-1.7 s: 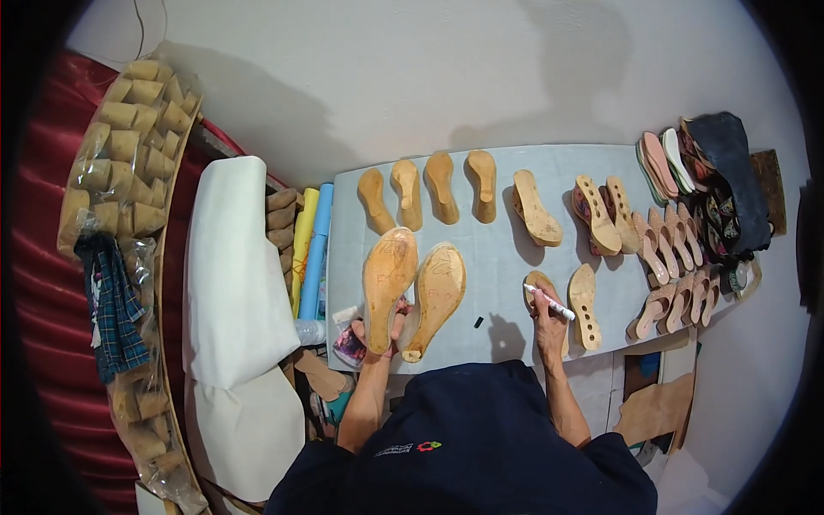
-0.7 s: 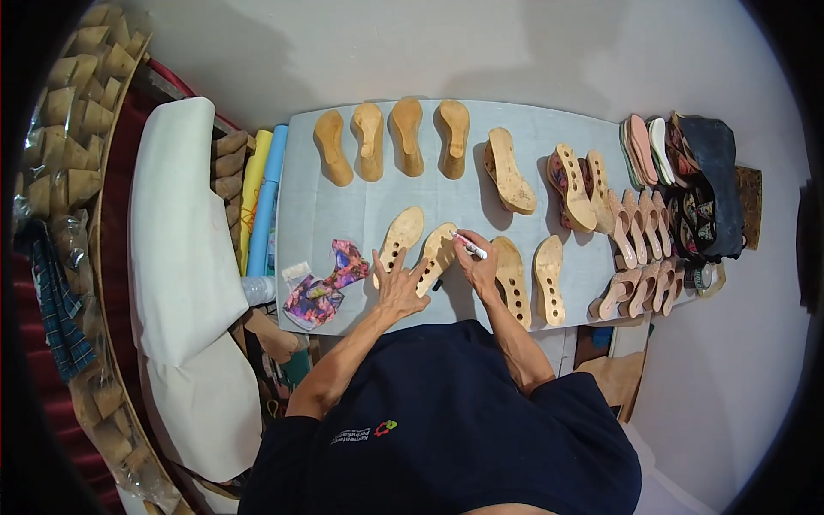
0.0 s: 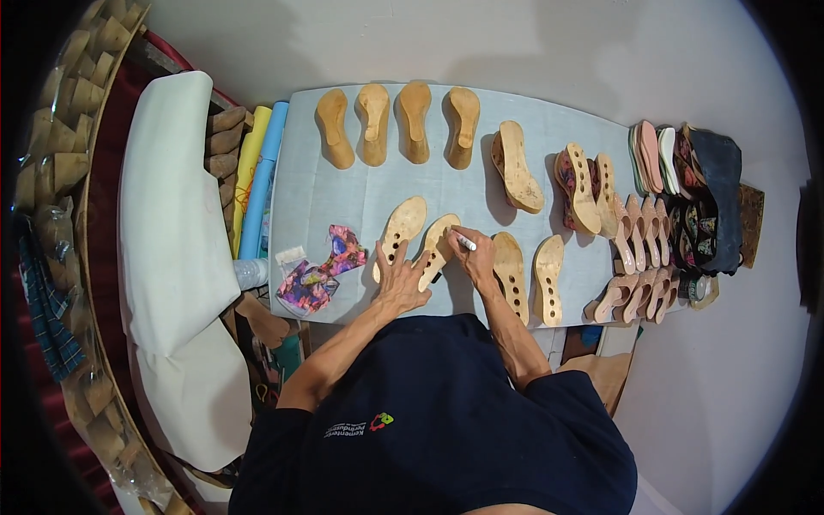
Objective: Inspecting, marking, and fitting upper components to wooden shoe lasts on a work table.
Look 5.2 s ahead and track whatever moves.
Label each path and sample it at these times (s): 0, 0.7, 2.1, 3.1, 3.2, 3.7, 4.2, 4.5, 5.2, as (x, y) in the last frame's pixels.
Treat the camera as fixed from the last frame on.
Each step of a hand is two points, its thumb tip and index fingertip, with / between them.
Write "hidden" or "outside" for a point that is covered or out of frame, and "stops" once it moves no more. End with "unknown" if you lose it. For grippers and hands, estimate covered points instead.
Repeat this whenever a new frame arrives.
white marker with bluish label: (463, 241) (475, 238) (402, 294) (510, 292) (507, 286) (451, 281) (348, 331) (286, 371) hidden
small black marker cap: (436, 278) hidden hidden (455, 278) (458, 284) (420, 301) (334, 350) (300, 391) hidden
left hand: (426, 291)/(428, 253) (426, 290)/(433, 255) (380, 290)/(399, 288) (447, 284)/(443, 273) (455, 293)/(455, 281) (421, 309)/(420, 296) (340, 357)/(336, 347) (296, 385)/(296, 381) (283, 348)/(275, 350)
right hand: (451, 234)/(455, 231) (464, 233)/(465, 228) (390, 296)/(385, 286) (511, 289)/(501, 292) (506, 284)/(498, 287) (445, 283)/(443, 288) (348, 329)/(358, 330) (358, 347)/(365, 335) (419, 359)/(428, 345)

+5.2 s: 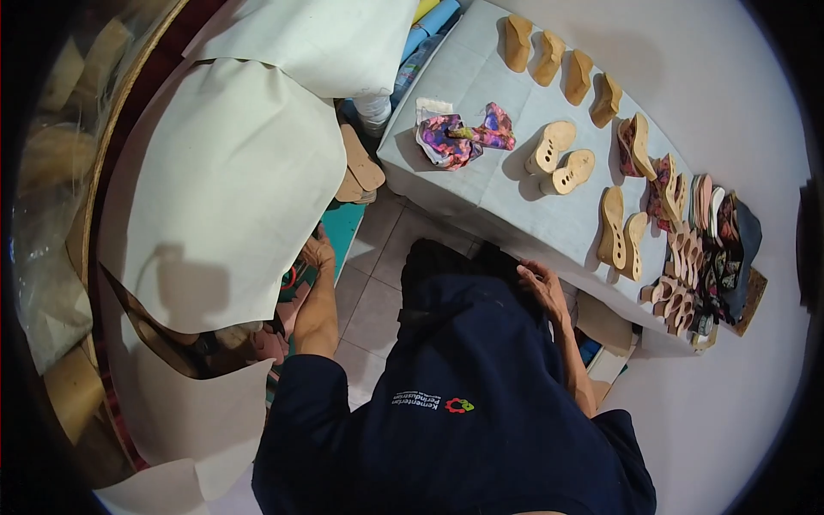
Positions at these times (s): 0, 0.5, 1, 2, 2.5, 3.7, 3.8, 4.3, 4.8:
white marker with red label: hidden hidden (320, 220) (432, 219) (594, 214) (592, 176) (591, 178) (599, 179) (575, 149)
left hand: (319, 228)/(306, 227) (320, 222)/(306, 217) (325, 225)/(315, 218) (433, 253)/(423, 245) (573, 232)/(562, 222) (564, 196)/(561, 182) (564, 197)/(561, 182) (567, 190)/(561, 176) (555, 182)/(547, 169)
right hand: (521, 269)/(522, 264) (522, 271)/(521, 266) (524, 269)/(524, 264) (480, 248)/(473, 217) (594, 202)/(575, 211) (589, 168)/(589, 167) (587, 170)/(586, 168) (593, 170)/(592, 168) (570, 141)/(570, 138)

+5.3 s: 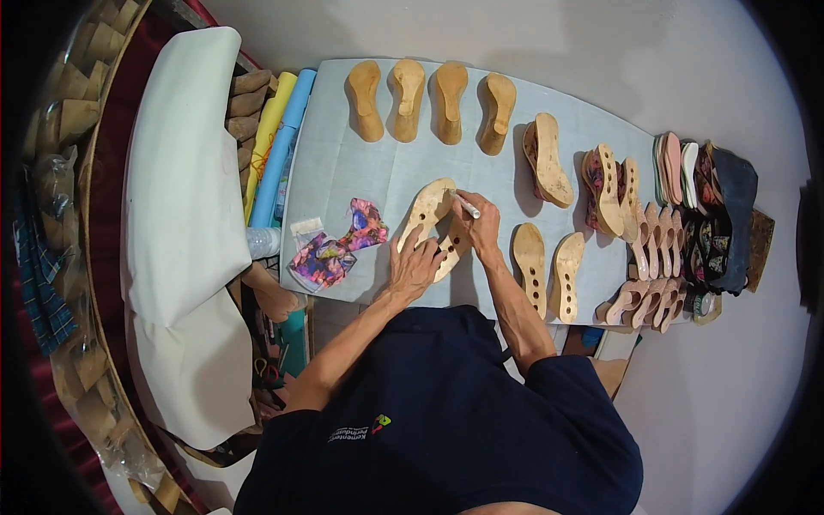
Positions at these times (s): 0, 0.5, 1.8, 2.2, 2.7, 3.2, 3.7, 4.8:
pale wooden wedge sole with holes: (453, 247) (453, 247) (460, 241) (453, 258) (481, 268) (477, 252) (466, 265) (466, 265)
white marker with red label: (466, 205) (493, 223) (559, 247) (559, 251) (562, 253) (495, 250) (490, 249) (502, 243)
left hand: (441, 256)/(434, 243) (443, 256)/(434, 245) (421, 256)/(447, 236) (404, 268)/(440, 249) (451, 275)/(453, 249) (466, 289)/(461, 261) stops
right hand: (453, 202)/(456, 193) (480, 217)/(484, 210) (547, 236)/(552, 228) (544, 240)/(547, 234) (547, 239)/(551, 231) (482, 248)/(484, 241) (476, 247)/(479, 243) (487, 240)/(488, 235)

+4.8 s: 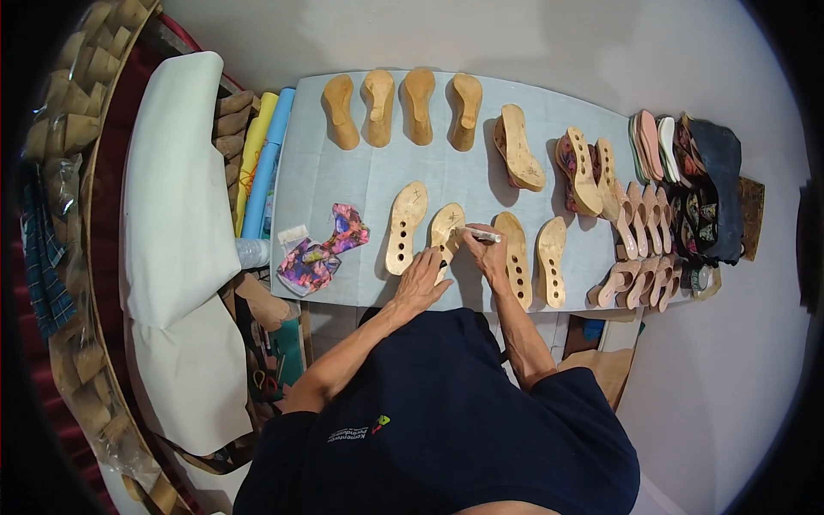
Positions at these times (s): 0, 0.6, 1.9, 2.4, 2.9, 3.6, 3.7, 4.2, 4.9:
pale wooden wedge sole with holes: (406, 227) (406, 227) (406, 227) (406, 227) (406, 227) (403, 226) (407, 225) (387, 213) (294, 174)
pale wooden wedge sole with holes: (444, 237) (444, 237) (444, 237) (444, 237) (444, 237) (437, 247) (439, 249) (437, 247) (375, 211)
white marker with red label: (482, 234) (439, 211) (444, 208) (444, 228) (443, 248) (463, 249) (459, 252) (463, 248) (395, 220)
left hand: (447, 281)/(439, 259) (418, 263)/(391, 236) unknown
right hand: (466, 233)/(467, 228) (427, 211)/(432, 204) (431, 207)/(434, 203) (432, 231)/(426, 230) (427, 255)/(425, 253) (453, 253)/(453, 265) (444, 254)/(447, 269) (445, 251)/(454, 257) (373, 238)/(395, 211)

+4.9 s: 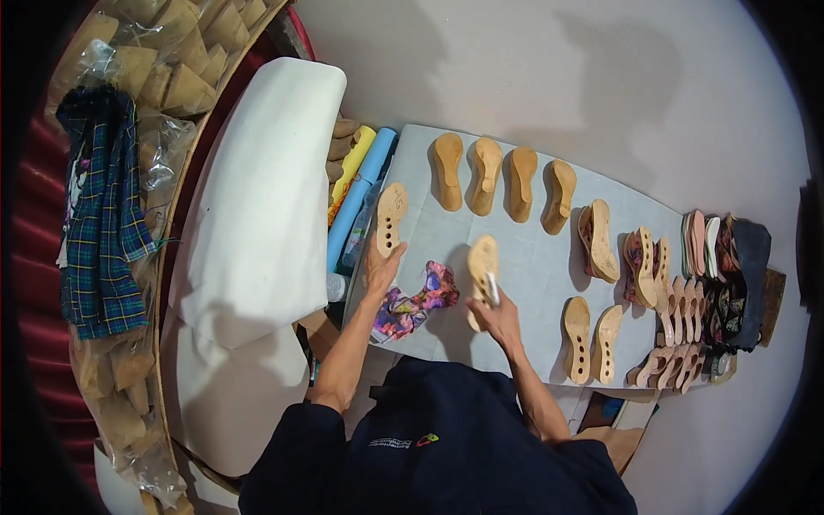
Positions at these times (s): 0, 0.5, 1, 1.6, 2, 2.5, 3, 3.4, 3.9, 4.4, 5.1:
pale wooden wedge sole with holes: (482, 279) (432, 250) (400, 241) (376, 224) (383, 223) stops
light wooden wedge sole with holes: (606, 342) (606, 342) (606, 342) (606, 342) (606, 342) (605, 340) (556, 324) (509, 333) (501, 338) stops
white marker with red label: (493, 290) (449, 257) (505, 195) (506, 264) (563, 326) (614, 361) (602, 368) (611, 336) (619, 345) stops
left hand: (405, 247)/(377, 232) (394, 250)/(363, 236) (381, 261)/(381, 258) (363, 246)/(361, 252) (354, 242)/(351, 250) (518, 326)/(513, 312) (545, 337)/(544, 322) (500, 334)/(532, 338) (493, 342)/(525, 347) (493, 342)/(527, 354) (483, 338)/(524, 355)
right hand: (470, 303)/(488, 280) (446, 288)/(455, 252) (483, 215)/(493, 198) (494, 273)/(499, 275) (548, 329)/(550, 327) (595, 368)/(614, 363) (575, 370)/(589, 350) (603, 345)/(611, 332) (560, 357)/(578, 341) (593, 379)/(562, 361) (589, 378)/(558, 363)

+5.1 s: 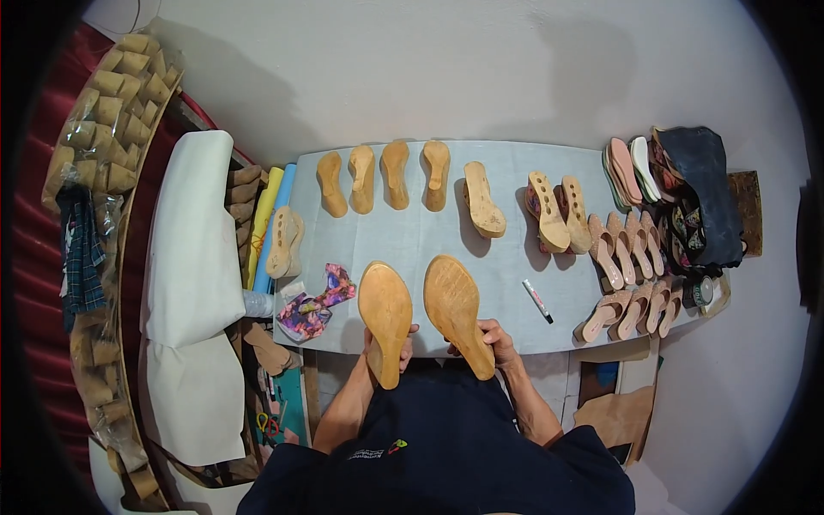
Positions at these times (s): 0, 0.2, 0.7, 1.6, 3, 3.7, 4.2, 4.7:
light wooden wedge sole with holes: (385, 321) (391, 320) (404, 306) (421, 295) (400, 261) (404, 260) stops
darker wooden wedge sole with holes: (457, 314) (461, 315) (466, 295) (463, 291) (445, 256) stops
left hand: (367, 318)/(415, 329) (368, 318)/(419, 330) (392, 314)/(422, 312) (413, 305)/(423, 310) (406, 282)/(409, 270) (409, 281)/(412, 268) (411, 279)/(412, 266) (411, 275)/(413, 264)
right hand: (487, 340)/(453, 331) (491, 342)/(456, 333) (481, 328)/(462, 312) (473, 308)/(464, 315) (440, 283)/(450, 270) (439, 283)/(449, 268) (440, 278)/(448, 264) (441, 275)/(447, 262)

